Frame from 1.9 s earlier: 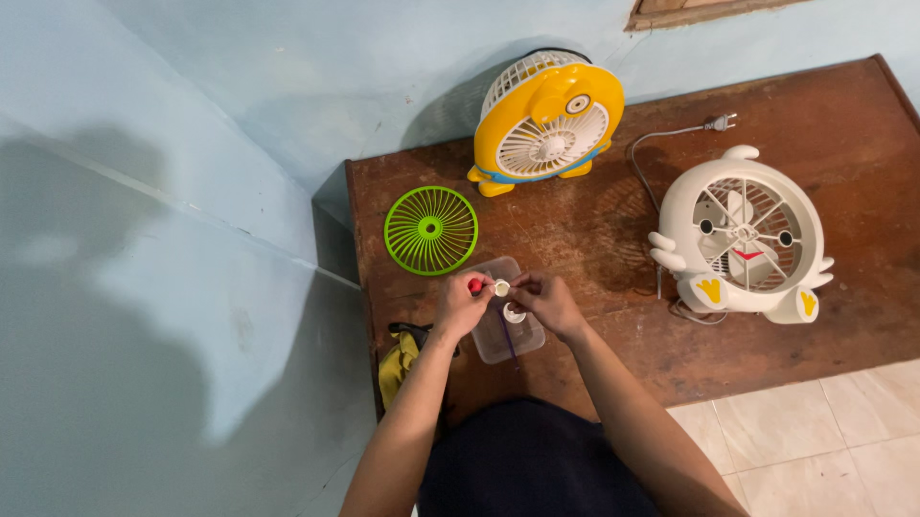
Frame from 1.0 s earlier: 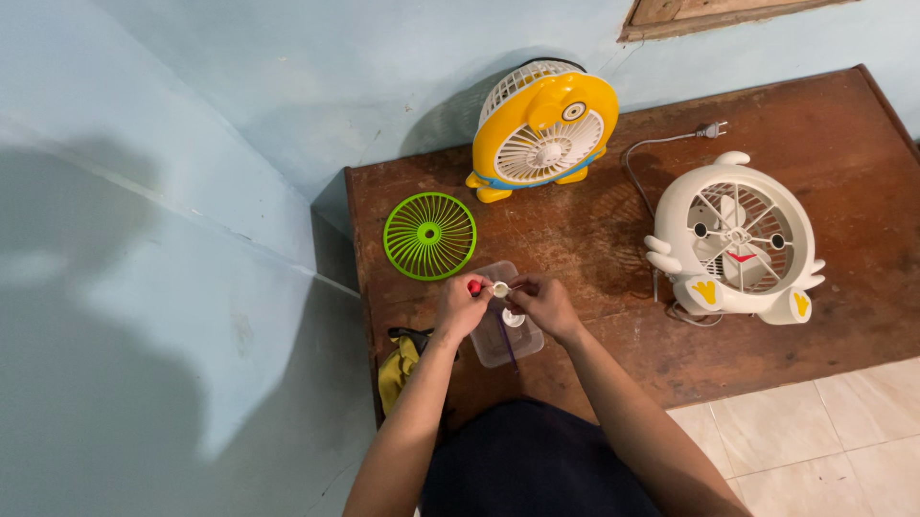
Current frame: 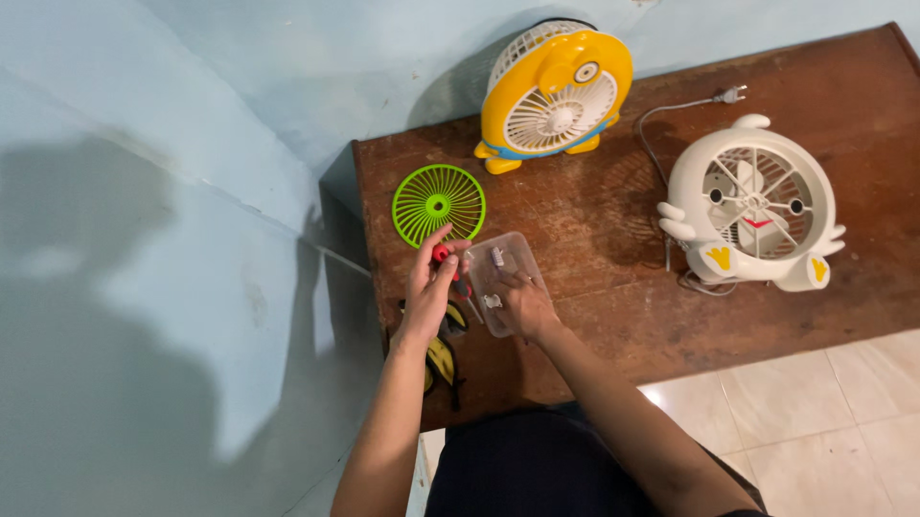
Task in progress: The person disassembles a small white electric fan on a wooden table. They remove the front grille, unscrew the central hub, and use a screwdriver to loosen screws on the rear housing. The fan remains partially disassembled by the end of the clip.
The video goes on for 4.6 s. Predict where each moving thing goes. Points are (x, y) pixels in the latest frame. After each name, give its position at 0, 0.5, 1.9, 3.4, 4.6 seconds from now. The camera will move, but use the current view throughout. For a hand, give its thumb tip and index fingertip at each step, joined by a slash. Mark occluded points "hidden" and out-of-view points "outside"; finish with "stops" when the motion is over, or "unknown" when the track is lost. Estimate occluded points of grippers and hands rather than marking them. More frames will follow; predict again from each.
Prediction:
white duck-shaped electric fan: (752, 205) (752, 205) (752, 205) (752, 205) (733, 202)
red and black screwdriver: (454, 277) (593, 276) (741, 246) (529, 308) (826, 185)
left hand: (452, 259)/(450, 231) (589, 258)/(582, 243) (732, 261)/(726, 250) (532, 305)/(521, 289) (683, 229)/(629, 198)
right hand: (495, 307)/(488, 288) (635, 317)/(625, 306) (743, 289)/(738, 286) (552, 303)/(533, 285) (802, 185)/(794, 189)

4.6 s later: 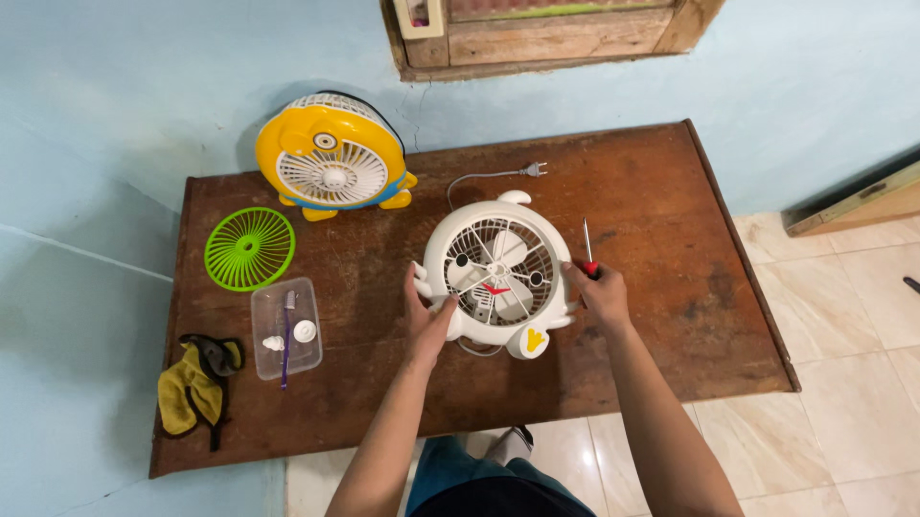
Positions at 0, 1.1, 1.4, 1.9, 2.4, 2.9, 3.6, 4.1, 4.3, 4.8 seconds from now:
white duck-shaped electric fan: (496, 276) (479, 275) (465, 294) (455, 313) (469, 329) (453, 323) (460, 305) stops
red and black screwdriver: (591, 267) (570, 276) (551, 312) (518, 340) (527, 351) (539, 317) (505, 298) (505, 277) (511, 285) (511, 284)
left hand: (456, 297)/(413, 264) (429, 286)/(404, 239) (425, 283)/(402, 248) (504, 321)/(446, 263) (496, 347)/(447, 284) (463, 335)/(414, 277) (449, 295)/(426, 267) (448, 294)/(430, 269) stops
right hand: (567, 265)/(571, 267) (532, 306)/(553, 274) (510, 340)/(528, 293) (488, 372)/(501, 320) (516, 372)/(511, 339) (548, 333)/(533, 309) (509, 311)/(493, 291) (502, 288)/(496, 279) (514, 295)/(510, 279) (513, 286)/(512, 294)

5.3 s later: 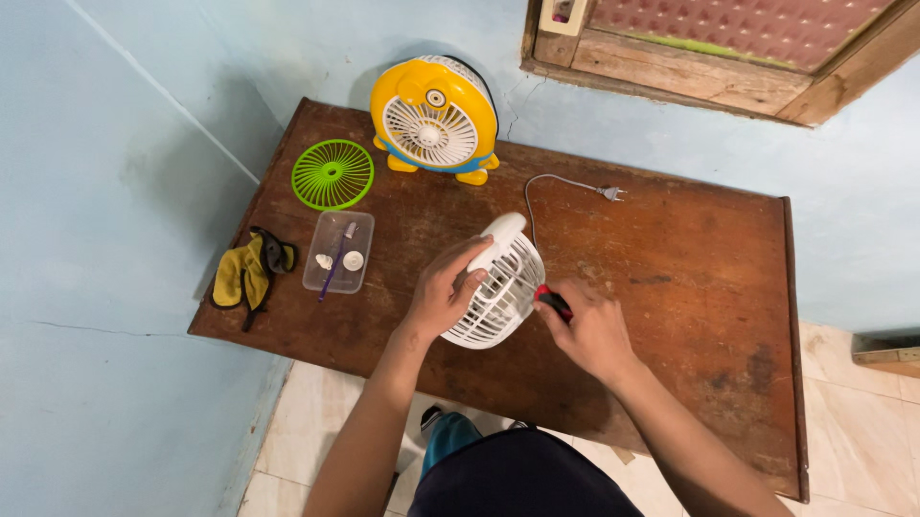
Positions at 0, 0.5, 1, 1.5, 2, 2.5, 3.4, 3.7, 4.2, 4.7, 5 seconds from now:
red and black screwdriver: (543, 293) (534, 321) (526, 317) stops
left hand: (485, 270)/(487, 240) (497, 261)/(512, 238) (499, 252)/(511, 235) (499, 251)/(511, 235) (500, 249)/(506, 235) (487, 294)/(492, 284) (515, 308)/(522, 303) (526, 316)/(528, 307) (529, 317)/(528, 304) (523, 322)/(527, 305) (525, 325)/(531, 306)
right hand: (539, 305)/(548, 291) (539, 313)/(522, 322) (539, 309)/(512, 321) (521, 311)/(526, 312) (525, 313)/(519, 315) (538, 308)/(516, 318) (537, 338)/(540, 330) (517, 345)/(540, 339) (520, 348)/(552, 341) (533, 350)/(558, 334) (538, 350)/(553, 342)

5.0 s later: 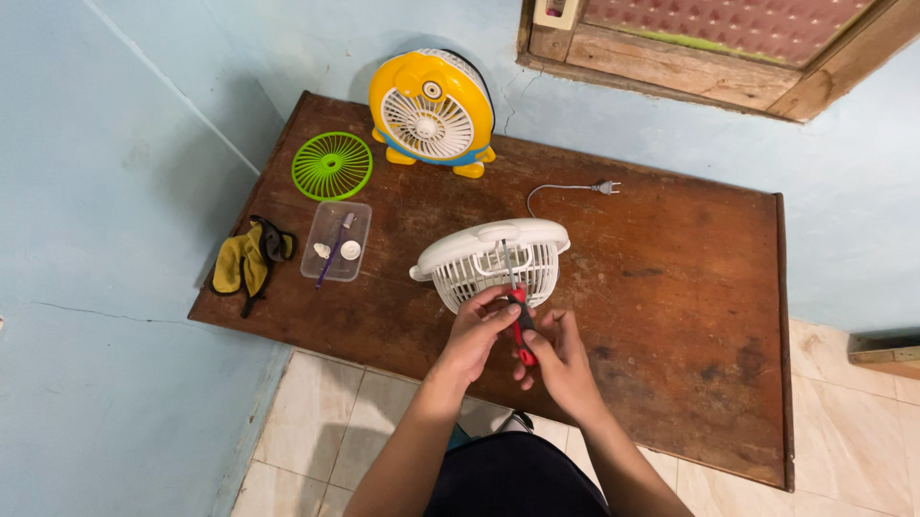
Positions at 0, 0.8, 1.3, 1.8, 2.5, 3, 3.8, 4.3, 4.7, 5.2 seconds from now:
left hand: (516, 310)/(522, 292) (509, 309)/(522, 293) (512, 308)/(528, 293) (513, 303)/(529, 292) (526, 303)/(532, 295) (528, 304)/(532, 292) (519, 301)/(533, 292) (513, 300)/(528, 295) (497, 295)/(501, 283) (478, 246)/(486, 215)
right hand: (528, 335)/(542, 328) (521, 345)/(545, 327) (526, 341)/(548, 324) (524, 339)/(542, 323) (520, 344)/(553, 324) (521, 345)/(552, 327) (530, 341)/(552, 325) (535, 331)/(547, 319) (524, 334)/(550, 315) (539, 315)/(529, 314)

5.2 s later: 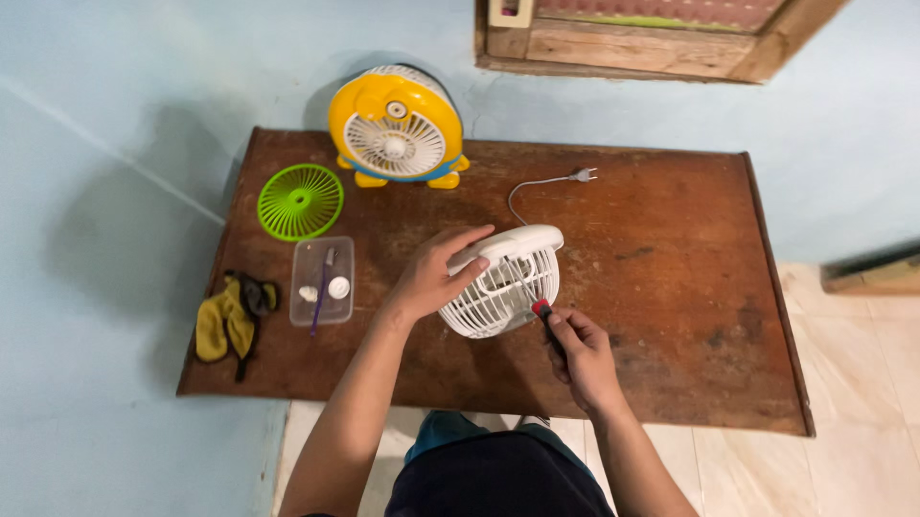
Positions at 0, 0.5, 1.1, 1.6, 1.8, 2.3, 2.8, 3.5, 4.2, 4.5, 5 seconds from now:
white duck-shaped electric fan: (499, 279) (487, 288) (475, 288) stops
left hand: (486, 263)/(487, 230) (489, 292)/(501, 249) (480, 290)/(496, 257) (478, 287)/(497, 254) (479, 289)/(495, 254) (477, 288)/(494, 257) (478, 287)/(494, 255) (479, 294)/(496, 255) (490, 285)/(489, 242) (489, 284)/(488, 242) (484, 280)/(483, 237)
right hand: (556, 317)/(545, 319) (553, 310)/(543, 321) (541, 313)/(558, 292) (545, 313)/(563, 308) (545, 326)/(553, 307) (548, 311)/(561, 304) (544, 320)/(550, 309) (551, 317)/(563, 295) (547, 320)/(554, 307) (542, 320)/(562, 307) (543, 315)/(559, 301)

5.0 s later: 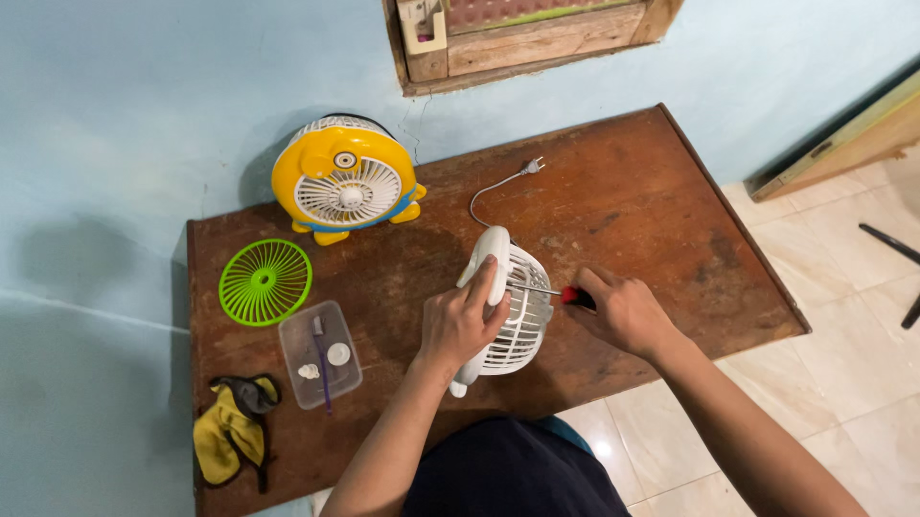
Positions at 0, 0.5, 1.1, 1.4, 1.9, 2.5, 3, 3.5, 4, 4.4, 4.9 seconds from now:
white duck-shaped electric fan: (502, 306) (511, 304) (523, 300) (524, 302) (524, 310) (509, 310) (495, 305) stops
left hand: (506, 295)/(491, 255) (505, 288)/(488, 260) (508, 294)/(491, 275) (505, 292)/(489, 273) (508, 297)/(492, 276) (501, 307)/(497, 269) stops
right hand: (569, 308)/(579, 290) (566, 305)/(571, 285) (583, 308)/(578, 288) (573, 303)/(562, 292) (579, 307)/(572, 284) (572, 299)/(580, 282) (553, 307)/(562, 288) (568, 314)/(564, 296) (564, 316)/(570, 303) (554, 322)/(563, 304) (565, 313)/(571, 295)

